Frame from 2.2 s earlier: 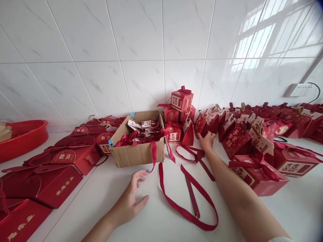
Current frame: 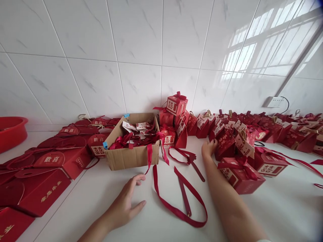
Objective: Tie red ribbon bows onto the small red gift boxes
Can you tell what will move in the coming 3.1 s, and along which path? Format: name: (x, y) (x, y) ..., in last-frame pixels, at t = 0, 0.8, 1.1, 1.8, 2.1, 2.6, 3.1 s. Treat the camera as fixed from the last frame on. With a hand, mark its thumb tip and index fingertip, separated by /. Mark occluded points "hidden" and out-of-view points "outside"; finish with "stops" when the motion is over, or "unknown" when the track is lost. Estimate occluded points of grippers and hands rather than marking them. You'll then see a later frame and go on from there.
small red triangular gift box with tag: (216, 132) (217, 132) (218, 136) (204, 131) (205, 133) (192, 136) (192, 133)
right hand: (207, 138)/(211, 137) (208, 136)/(212, 135) (209, 139)/(213, 138) (197, 139)/(200, 137) (197, 141)/(200, 138) (183, 146)/(186, 140) (180, 141)/(200, 134)

